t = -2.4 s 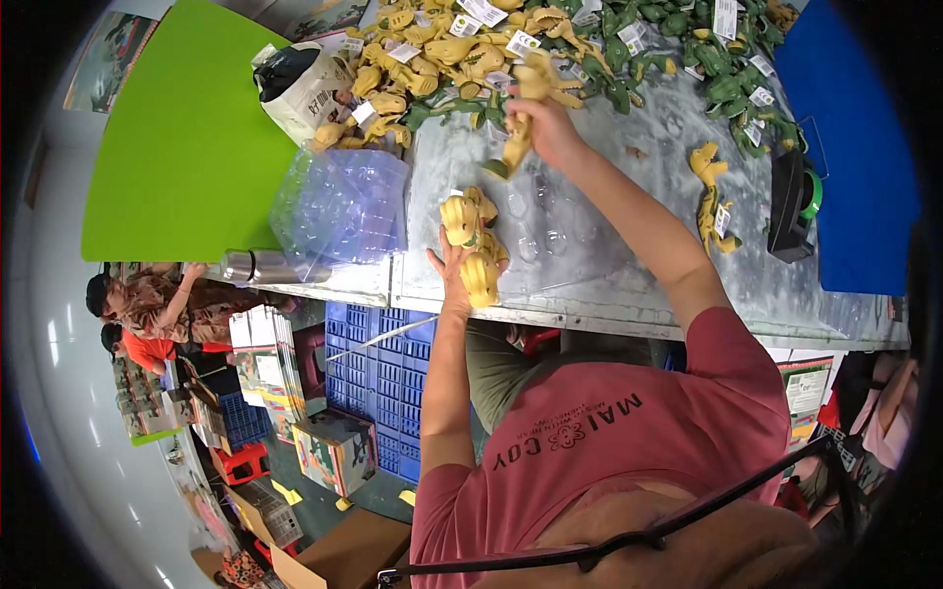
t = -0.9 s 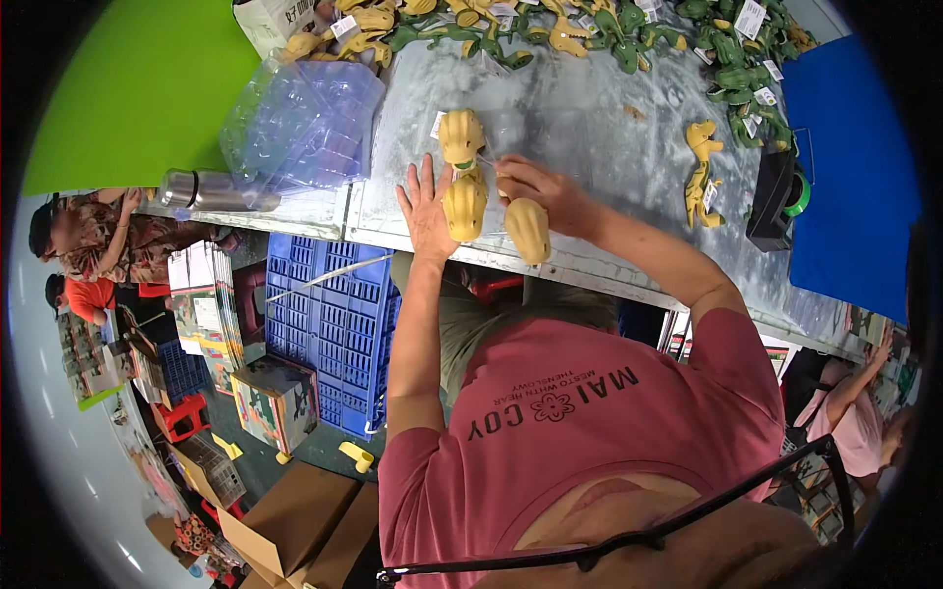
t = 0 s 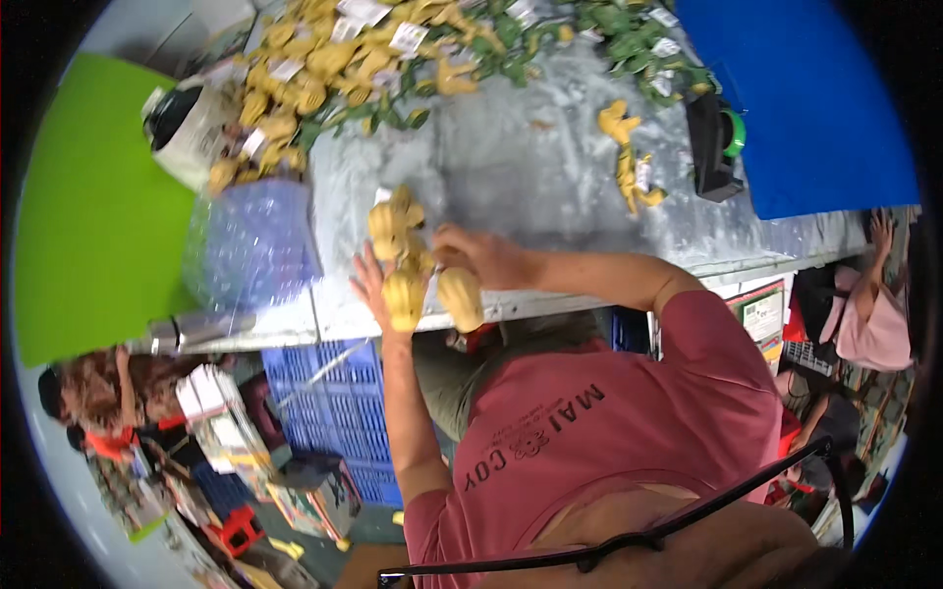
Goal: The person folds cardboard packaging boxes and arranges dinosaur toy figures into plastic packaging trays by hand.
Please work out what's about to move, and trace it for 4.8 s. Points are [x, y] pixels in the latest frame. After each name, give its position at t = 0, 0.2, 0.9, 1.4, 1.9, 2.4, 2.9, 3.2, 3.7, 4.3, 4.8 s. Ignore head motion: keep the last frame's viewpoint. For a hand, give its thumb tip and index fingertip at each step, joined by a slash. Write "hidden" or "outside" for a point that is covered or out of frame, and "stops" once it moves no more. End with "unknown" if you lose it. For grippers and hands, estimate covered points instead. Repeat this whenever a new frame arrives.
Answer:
yellow toy dinosaur: [455, 286] [438, 278] [426, 307] [438, 282] [422, 281] stops
yellow toy dinosaur: [626, 155] [626, 155] [626, 155] [626, 155] [631, 152] [560, 151] [551, 157] [551, 156] [501, 145] [450, 233] [448, 243]
left hand: [425, 275]/[393, 247] [424, 277]/[396, 252] [457, 291]/[428, 277] [503, 287]/[473, 258] [479, 300]/[448, 259] [479, 301]/[447, 256] [478, 303]/[445, 256] [477, 301]/[446, 254] [477, 300]/[444, 255] [478, 299]/[447, 262] [482, 299]/[450, 268]
right hand: [445, 273]/[442, 257] [442, 269]/[441, 258] [478, 227]/[460, 193] [480, 227]/[466, 199] [632, 156]/[655, 152] [572, 149]/[571, 144] [553, 138]/[533, 130] [537, 155]/[551, 146] [481, 136]/[477, 137] [448, 235]/[435, 217] [449, 241]/[435, 231]

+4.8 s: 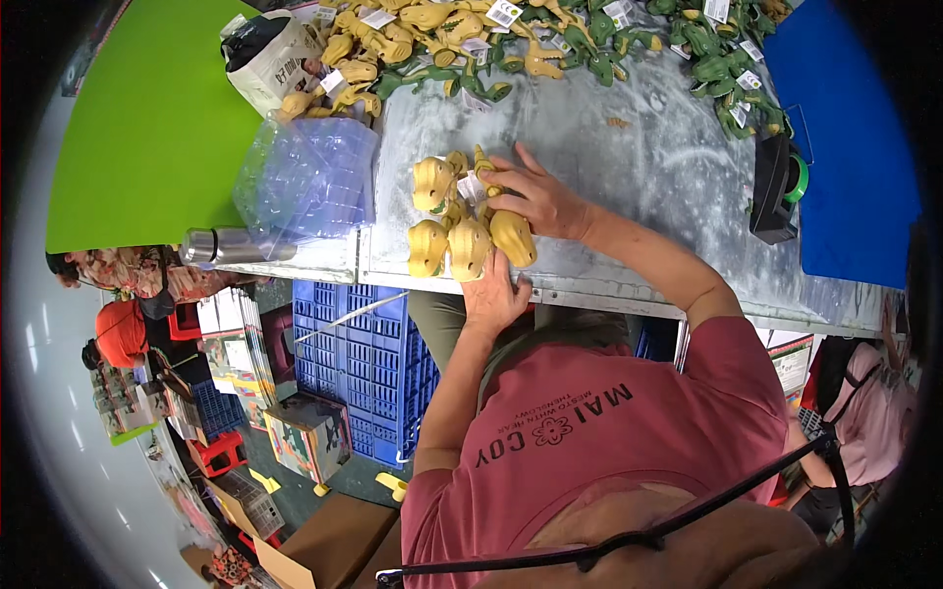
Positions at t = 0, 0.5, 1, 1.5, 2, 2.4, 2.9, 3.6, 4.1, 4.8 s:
yellow toy dinosaur: [504, 218] [494, 207] [477, 190] [467, 161] [487, 180] [472, 178] [471, 179] [446, 173] stops
green toy dinosaur: hidden hidden hidden [476, 84] [476, 84] [476, 84] [476, 84] [508, 95] [554, 130] [587, 101]
left hand: [522, 281]/[499, 244] [520, 285]/[498, 236] [518, 282]/[497, 231] [520, 283]/[496, 230] [511, 280]/[494, 229] [505, 284]/[489, 230] [501, 283]/[483, 229] [473, 273]/[461, 222] [498, 281]/[485, 231] [517, 268]/[490, 224]
right hand: [505, 217]/[494, 204] [502, 198]/[488, 187] [492, 187]/[473, 171] [481, 176]/[480, 165] [503, 189]/[490, 131] [482, 182]/[482, 154] [485, 172]/[479, 145] [534, 140]/[532, 118] [557, 167]/[536, 131] [572, 135]/[578, 119]

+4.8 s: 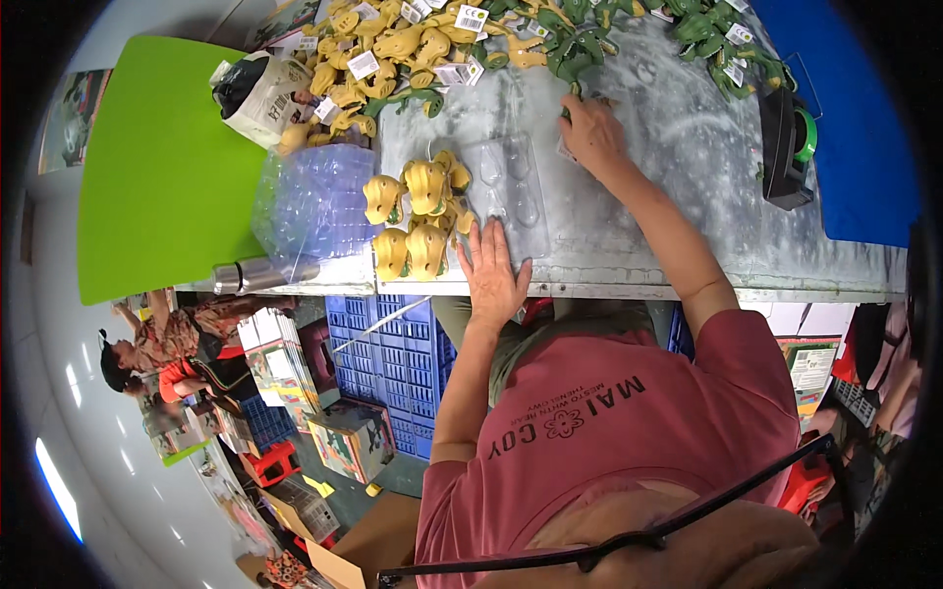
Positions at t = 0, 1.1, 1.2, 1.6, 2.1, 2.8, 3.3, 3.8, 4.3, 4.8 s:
green toy dinosaur: [572, 85] [539, 156] [524, 167] [534, 159] [500, 247] [470, 245] [457, 247] stops
green toy dinosaur: hidden hidden hidden hidden [592, 36] [592, 36] [592, 36] [588, 71] [509, 133] [513, 202]
left hand: [527, 264]/[493, 224] [532, 260]/[499, 225] [532, 260]/[499, 225] [540, 259]/[502, 218] [535, 261]/[496, 231] [542, 259]/[502, 228] stops
right hand: [563, 123]/[566, 105] [541, 143]/[531, 153] [531, 153]/[522, 154] [531, 164]/[524, 152] [509, 234]/[490, 222] [498, 231]/[480, 214] [528, 174]/[499, 148] [605, 72]/[593, 54] [504, 144]/[494, 121] [509, 198]/[495, 185]

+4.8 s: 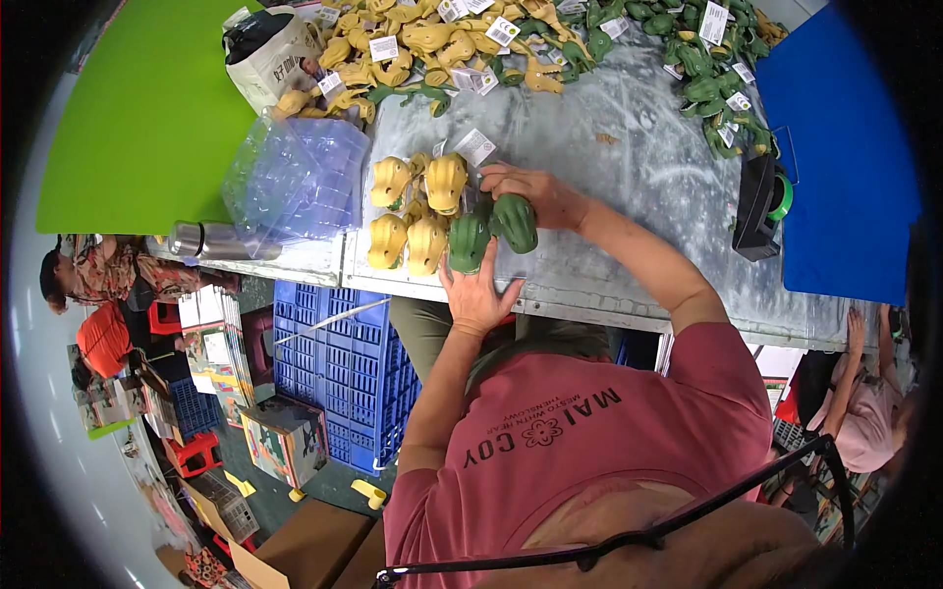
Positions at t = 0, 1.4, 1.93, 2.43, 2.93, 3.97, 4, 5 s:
green toy dinosaur: [510, 214] [476, 181] stops
green toy dinosaur: hidden [701, 116] [628, 134] [625, 139] [650, 134] [693, 182] [689, 183] [505, 292]
left hand: [520, 282]/[491, 241] [491, 281]/[476, 241] unknown
right hand: [502, 210]/[493, 193] [681, 134]/[704, 126] [610, 156]/[607, 140] [615, 162]/[602, 143] [632, 156]/[656, 140] [703, 164]/[675, 163] [698, 164]/[669, 164] [507, 266]/[494, 245]

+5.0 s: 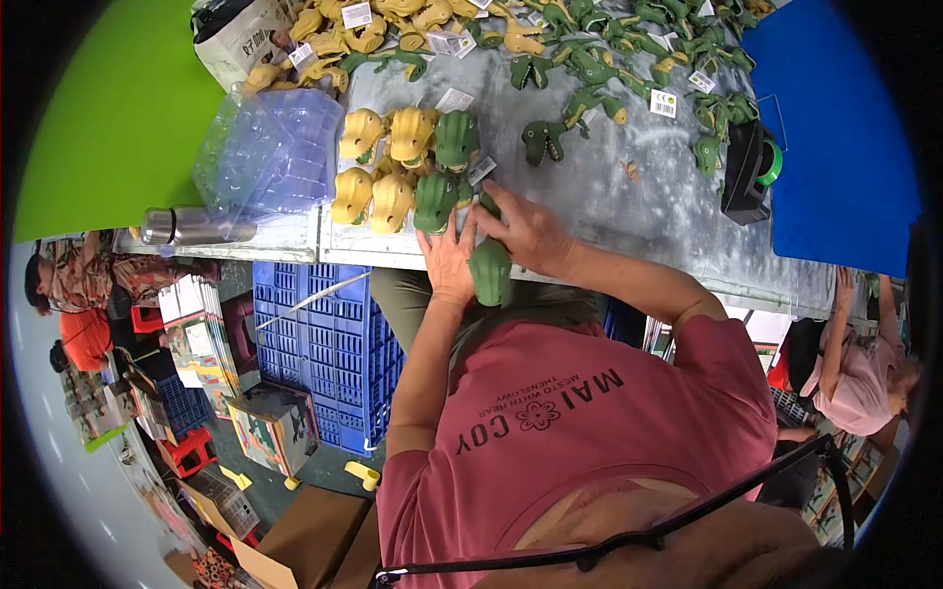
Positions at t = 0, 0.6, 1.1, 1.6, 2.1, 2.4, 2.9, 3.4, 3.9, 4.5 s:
green toy dinosaur: [491, 253] [483, 199] [503, 194] stops
green toy dinosaur: [564, 124] [564, 124] [564, 124] [557, 118] [532, 134] [526, 179] [526, 124] [493, 102] [542, 168] [506, 123]
right hand: [491, 228]/[477, 206] [495, 206]/[483, 171] [636, 266]/[623, 253] [575, 118]/[563, 111] [510, 135]/[506, 112] [509, 169]/[497, 158] [521, 140]/[508, 125] [505, 126]/[498, 110] [522, 153]/[508, 145] [503, 137]/[486, 120]

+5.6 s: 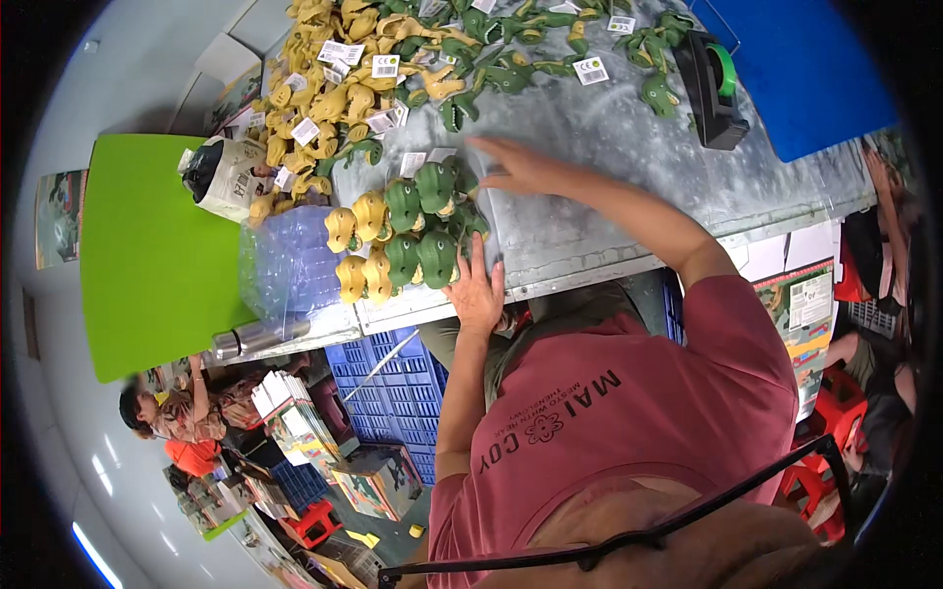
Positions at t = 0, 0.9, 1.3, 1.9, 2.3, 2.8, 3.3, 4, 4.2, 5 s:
clear plastic tray: [427, 227] [403, 209] [403, 197] [418, 191] [418, 191] hidden hidden hidden hidden hidden
printed cardboard display box: [781, 302] [783, 323] [778, 319] [811, 401] [726, 390] [333, 442] [357, 516] [400, 511] [399, 512] [404, 538]
left hand: [500, 267]/[476, 235] [485, 220]/[452, 196] [492, 221]/[465, 196] [601, 278]/[597, 240] [532, 280]/[534, 247] [209, 432]/[199, 397] [319, 512]/[318, 505] [345, 500]/[349, 501] [341, 488]/[347, 477] [376, 504]/[362, 484]
right hand: [486, 179]/[473, 140] [700, 299]/[739, 259] [712, 305]/[731, 274] unknown

